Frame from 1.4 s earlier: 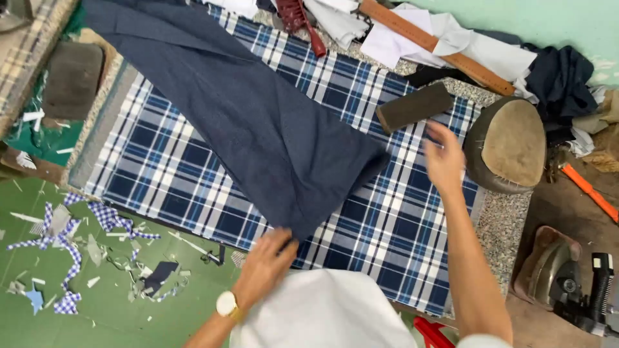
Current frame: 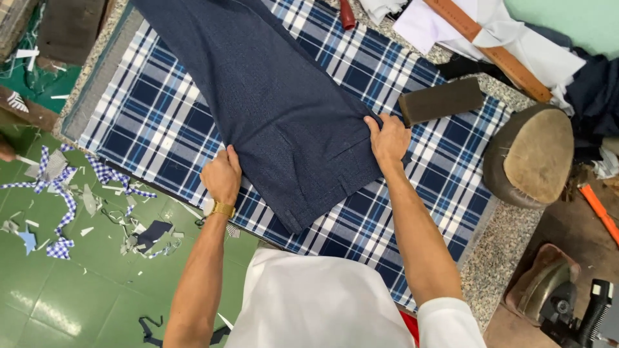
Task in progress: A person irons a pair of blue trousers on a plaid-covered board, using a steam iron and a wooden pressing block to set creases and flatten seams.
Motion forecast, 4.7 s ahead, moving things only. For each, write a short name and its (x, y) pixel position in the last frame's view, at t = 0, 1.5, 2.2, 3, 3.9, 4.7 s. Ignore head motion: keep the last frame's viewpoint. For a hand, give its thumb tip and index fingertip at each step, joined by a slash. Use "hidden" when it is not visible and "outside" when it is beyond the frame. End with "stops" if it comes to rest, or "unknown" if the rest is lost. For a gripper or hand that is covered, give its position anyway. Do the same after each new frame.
dark blue trousers: (247, 82) (273, 88) (263, 82) (276, 90) (272, 78) (262, 85)
round tan tailor's pressing ham: (532, 156) (541, 150) (479, 241) (343, 211) stops
left hand: (231, 148)/(231, 164) (262, 201)/(256, 206) (327, 209)/(327, 201) (298, 189)/(298, 171) (340, 199)/(314, 157) (332, 183)/(331, 148)
right hand: (364, 117)/(379, 119) (560, 189)/(528, 188) (530, 273)/(518, 247) (408, 196)/(409, 185) (354, 156)/(348, 134) (327, 190)/(360, 153)

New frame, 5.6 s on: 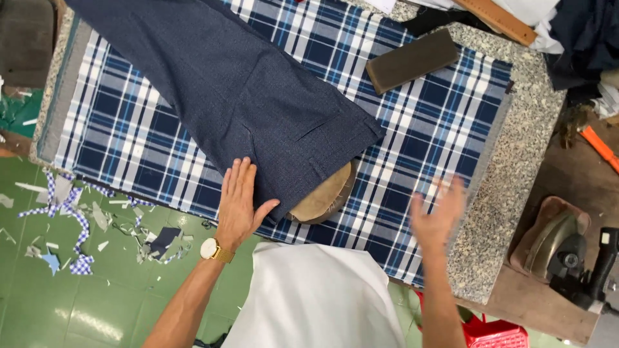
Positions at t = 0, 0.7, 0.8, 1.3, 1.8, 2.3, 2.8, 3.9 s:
dark wooden pressing block: (412, 60) (412, 60) (412, 60) (412, 60) (412, 60) (412, 60) (412, 60) (63, 57)
steam iron with black handle: (571, 257) (567, 252) (569, 256) (577, 286) (355, 216) (273, 149) (302, 151) (292, 142)
left hand: (281, 201)/(255, 166) (240, 230)/(208, 213) (238, 231)/(208, 216) (249, 217)/(211, 192) (284, 206)/(240, 165) (282, 205)/(247, 161) (325, 88)/(322, 49) (33, 45)/(91, 22)
right hand: (414, 190)/(445, 177) (577, 243)/(588, 252) (583, 244)/(598, 244) (600, 267)/(598, 285) (345, 198)/(363, 186) (246, 120)/(275, 118) (259, 129)/(283, 132) (249, 120)/(269, 128)

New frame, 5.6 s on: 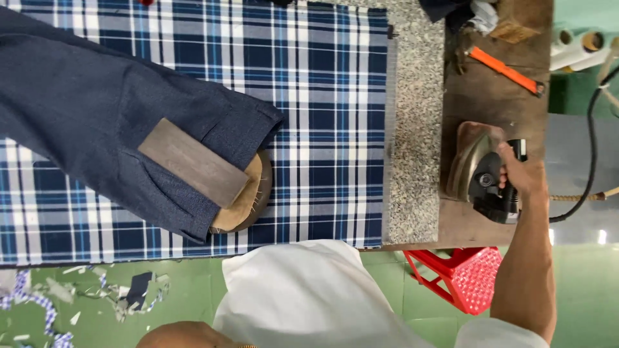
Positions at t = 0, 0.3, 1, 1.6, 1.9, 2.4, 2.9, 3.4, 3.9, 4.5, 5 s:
right hand: (500, 144)/(502, 164) (497, 134)/(502, 151) (341, 187)/(343, 177) (255, 193)/(268, 171) (250, 197)/(262, 174) (237, 199)/(241, 175) (238, 203)/(242, 176) (269, 201)/(272, 182) (279, 204)/(280, 190) (274, 203)/(272, 192) (274, 205)/(273, 194)

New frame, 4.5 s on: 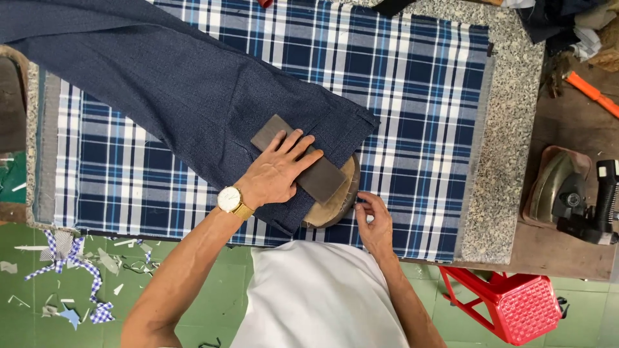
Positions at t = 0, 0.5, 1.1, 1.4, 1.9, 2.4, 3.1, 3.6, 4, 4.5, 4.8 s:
dark blue trousers: (193, 92) (193, 92) (193, 92) (193, 92) (193, 92) (193, 92) (193, 92) (190, 103) (181, 106) (190, 101) (192, 99)
round tan tailor's pressing ham: (333, 196) (333, 196) (333, 196) (333, 196) (330, 193) (330, 197) (424, 185) stops
dark wooden pressing block: (298, 159) (298, 160) (296, 158) (296, 158) (194, 127) (105, 164) (87, 161) stops
left hand: (292, 187)/(319, 154) (291, 186)/(319, 154) (289, 186)/(320, 153) (286, 182)/(319, 149) (201, 151)/(191, 116) (127, 167)/(94, 157) (124, 152)/(104, 144) (158, 145)/(157, 143) (165, 164)/(162, 167) (145, 144)/(149, 135) (150, 143)/(153, 134)
right hand: (359, 205)/(358, 195) (359, 208)/(358, 197) (359, 210)/(358, 198) (359, 209)/(359, 197) (356, 191)/(361, 181) (345, 190)/(354, 181) (325, 223)/(333, 202) (291, 224)/(284, 210) (304, 214)/(297, 211) (281, 241)/(279, 228) (286, 234)/(281, 222)

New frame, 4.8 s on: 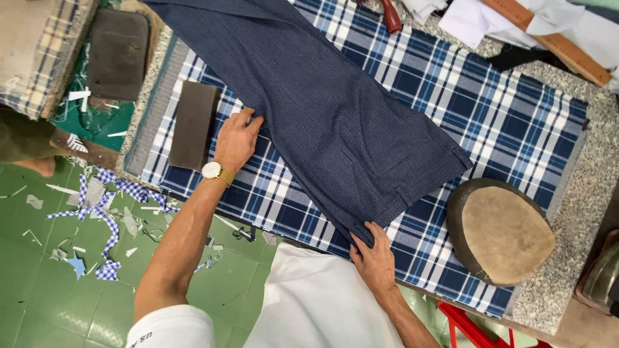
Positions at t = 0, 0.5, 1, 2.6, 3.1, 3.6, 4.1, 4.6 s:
dark blue trousers: (311, 97) (305, 77) (300, 67) (251, 132) (301, 126) (288, 117) (297, 122) (295, 122)
round tan tailor's pressing ham: (501, 232) (501, 232) (501, 232) (501, 232) (502, 230) (492, 230) (440, 214) (415, 193)
left hand: (257, 125)/(260, 118) (263, 102)/(265, 92) (274, 87)/(277, 80) (257, 22)/(251, 18) (348, 98)/(340, 93) (405, 232)/(404, 201) (403, 228)/(416, 209) (404, 237)/(403, 222)
right hand: (354, 244)/(354, 231) (427, 195)/(426, 183) (426, 161)/(444, 149) (498, 191)/(492, 183) (546, 245)/(565, 248) (545, 250)/(525, 256) (489, 217)/(485, 212) (466, 188)/(468, 178)

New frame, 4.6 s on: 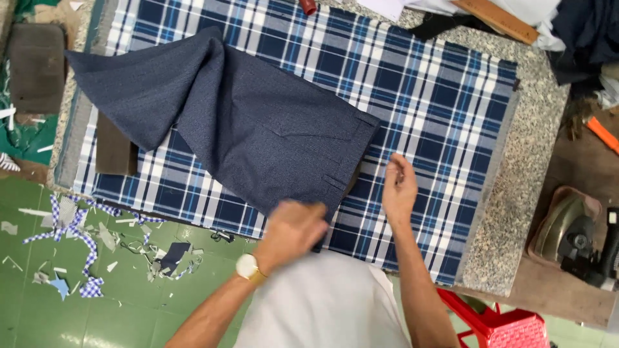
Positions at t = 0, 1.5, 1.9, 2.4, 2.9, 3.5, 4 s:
steam iron with black handle: (578, 239) (578, 239) (576, 238) (542, 264) (430, 207) (420, 191) (420, 191)
left hand: (323, 221)/(323, 206) (346, 222)/(345, 202) (357, 248)/(355, 226) (306, 214)/(281, 185) (319, 185)/(324, 174) (317, 191)/(321, 178) (319, 192)/(320, 183)
right hand: (388, 164)/(391, 154) (588, 237)/(617, 234) (590, 222)/(606, 226) (558, 245)/(568, 252) (412, 191)/(429, 186) (347, 185)/(345, 178) (328, 183)/(325, 181)

